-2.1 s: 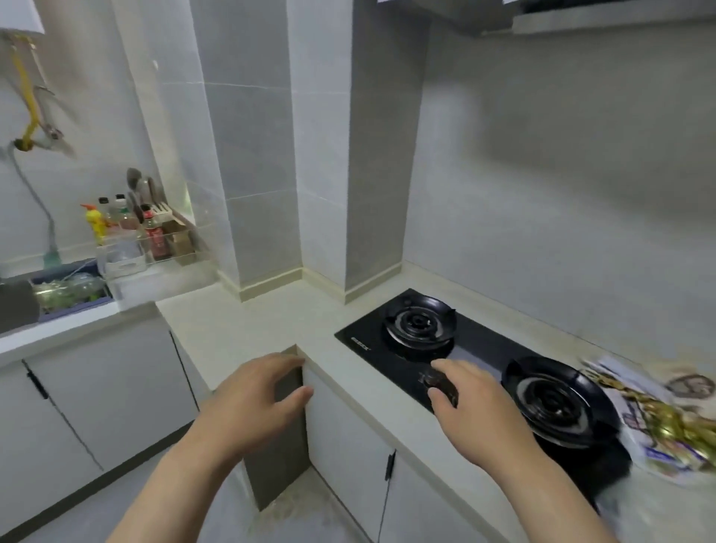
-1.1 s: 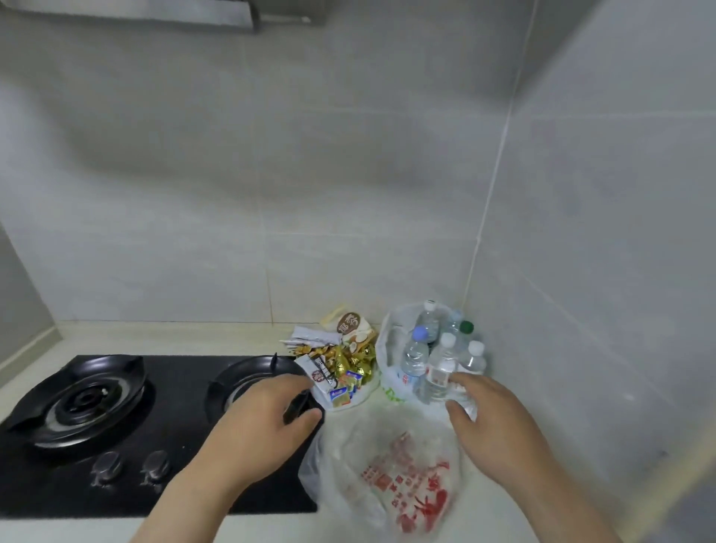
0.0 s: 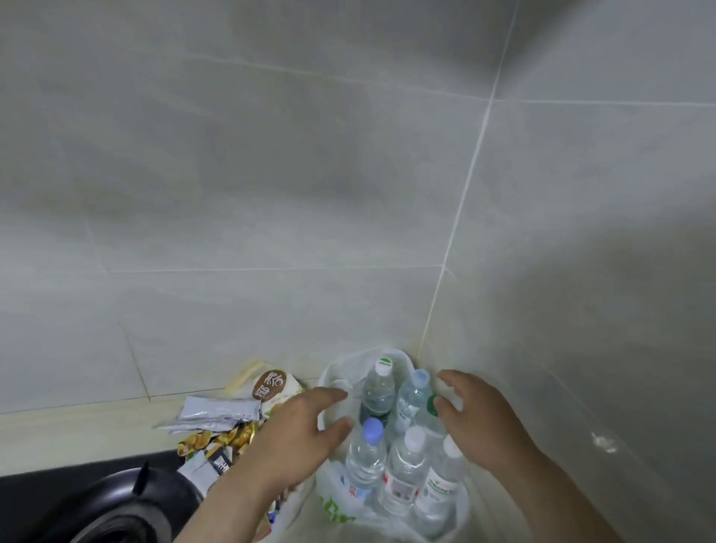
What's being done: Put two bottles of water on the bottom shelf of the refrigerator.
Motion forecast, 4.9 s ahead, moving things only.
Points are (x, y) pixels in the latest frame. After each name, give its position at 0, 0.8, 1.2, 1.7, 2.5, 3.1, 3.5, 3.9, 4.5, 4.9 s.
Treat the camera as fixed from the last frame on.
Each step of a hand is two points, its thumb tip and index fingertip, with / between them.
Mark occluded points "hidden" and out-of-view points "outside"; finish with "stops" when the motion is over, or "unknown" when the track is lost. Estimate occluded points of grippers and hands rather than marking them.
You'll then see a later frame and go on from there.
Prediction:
green-label water bottle with white and green cap: (378, 393) (379, 395) (371, 394) (367, 337) outside hidden hidden hidden hidden hidden
pale blue water bottle with light blue cap: (409, 405) (408, 397) (408, 397) (420, 329) outside hidden hidden hidden hidden hidden
left hand: (352, 415)/(349, 385) (391, 383)/(393, 370) (382, 381)/(382, 375) (380, 317)/(380, 305) (540, 437)/(539, 415) unknown
right hand: (438, 393)/(435, 367) (417, 383)/(424, 385) (417, 375)/(417, 376) (445, 301)/(443, 274) (685, 481)/(711, 435) unknown

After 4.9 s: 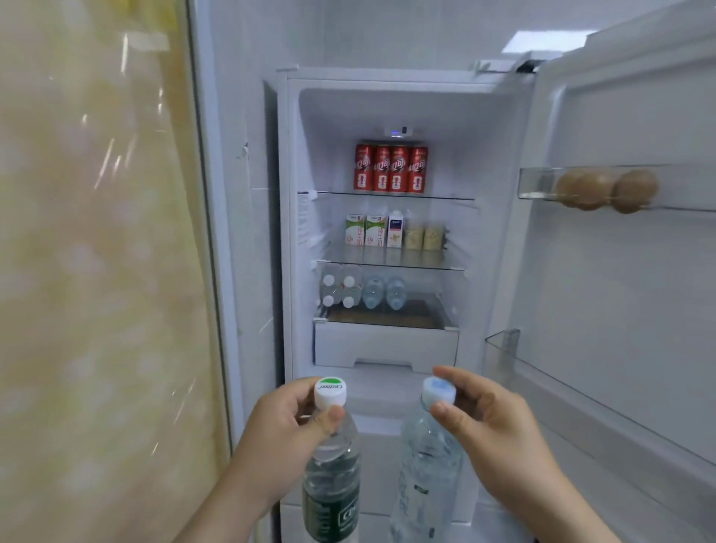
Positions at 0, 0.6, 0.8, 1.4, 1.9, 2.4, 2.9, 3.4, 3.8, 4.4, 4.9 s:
green-label water bottle with white and green cap: (331, 479) (360, 385) (352, 360) (360, 328) (365, 323) (366, 319) (366, 300) (367, 288) (368, 288) (381, 291) (377, 288)
pale blue water bottle with light blue cap: (428, 472) (425, 382) (411, 362) (413, 342) (420, 342) (418, 341) (411, 329) stops
left hand: (347, 410)/(344, 397) (361, 342)/(365, 333) (354, 325)/(357, 318) (364, 305)/(366, 295) (368, 299)/(370, 291) (366, 293)/(369, 285) (366, 276)/(367, 269) (361, 264)/(366, 268) (354, 282)/(357, 274) (383, 313)/(375, 287) (354, 307)/(351, 302)
right hand: (431, 410)/(431, 374) (430, 338)/(432, 317) (414, 324)/(417, 306) (420, 310)/(420, 308) (425, 311)/(430, 306) (420, 314)/(429, 304) (364, 315)/(370, 291) (361, 306)/(370, 275) (376, 299)/(379, 279) (379, 284)/(381, 277) (372, 274)/(377, 273)

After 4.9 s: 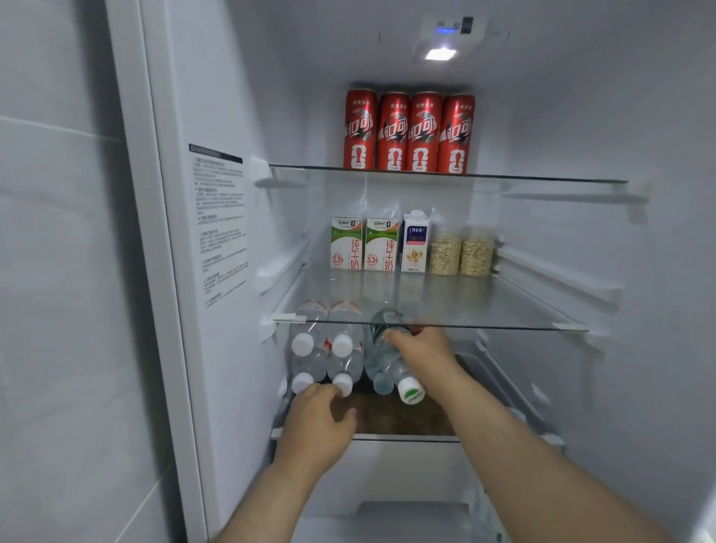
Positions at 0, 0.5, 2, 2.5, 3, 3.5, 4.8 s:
green-label water bottle with white and green cap: (393, 356) (381, 340) (381, 329) stops
pale blue water bottle with light blue cap: (490, 509) (490, 509) (490, 509) (505, 498) (484, 465) (474, 451) (465, 362)
left hand: (353, 404)/(345, 389) (352, 391)/(341, 393) (340, 380)/(337, 394) (364, 403)/(368, 403) (466, 534)/(443, 459) (411, 460)/(419, 401) (389, 434)/(385, 414)
right hand: (385, 332)/(393, 328) (364, 334)/(374, 322) (399, 345)/(403, 322) (486, 422)/(496, 402) (510, 407)/(522, 399) (500, 454)/(499, 406) (472, 375)/(494, 351)

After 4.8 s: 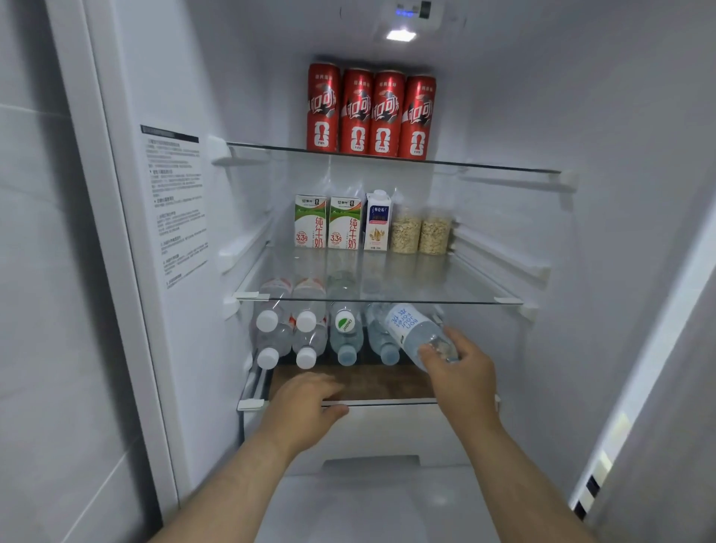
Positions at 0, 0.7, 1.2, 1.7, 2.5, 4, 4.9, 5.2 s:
pale blue water bottle with light blue cap: (416, 334) (387, 321) (380, 318) (375, 321) (411, 326) stops
left hand: (349, 400)/(346, 382) (350, 401)/(348, 380) (351, 401)/(348, 391) (350, 401)/(346, 390) (351, 400)/(343, 392) (350, 399)/(347, 385) (357, 449)/(344, 412) (368, 467)/(358, 423)
right hand: (424, 345)/(444, 323) (387, 336)/(400, 308) (366, 346)/(380, 307) (372, 339)/(384, 312) (372, 359)/(395, 322) (419, 395)/(416, 398) (431, 440)/(428, 400) (445, 457)/(445, 410)

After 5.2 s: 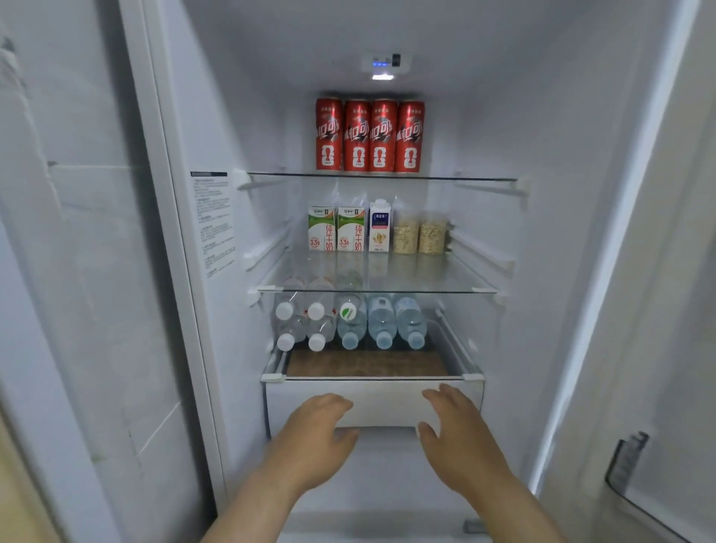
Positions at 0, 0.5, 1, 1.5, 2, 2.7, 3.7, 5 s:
left hand: (357, 418)/(352, 388) (400, 479)/(399, 438) outside unknown
right hand: (421, 414)/(424, 379) (456, 489)/(461, 438) outside unknown

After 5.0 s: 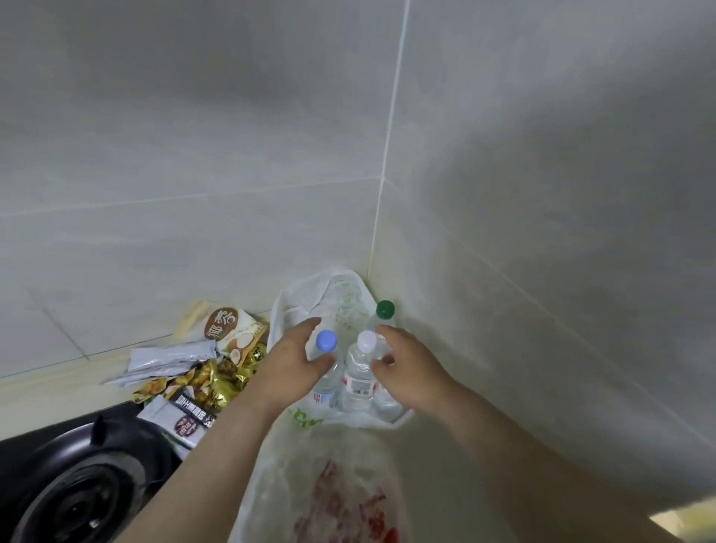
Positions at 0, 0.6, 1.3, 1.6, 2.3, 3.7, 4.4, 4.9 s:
small water bottle with bright blue cap: (324, 372) (325, 371) (346, 379) (426, 434) hidden hidden hidden hidden
clear water bottle with white cap and red-white label: (359, 375) (357, 373) (416, 390) (512, 473) hidden hidden hidden hidden
left hand: (332, 353)/(317, 316) (335, 356)/(331, 351) (356, 349)/(364, 334) (444, 396)/(463, 377) unknown
right hand: (374, 359)/(372, 330) (356, 348)/(364, 347) (435, 347)/(439, 345) (540, 410)/(554, 419) unknown

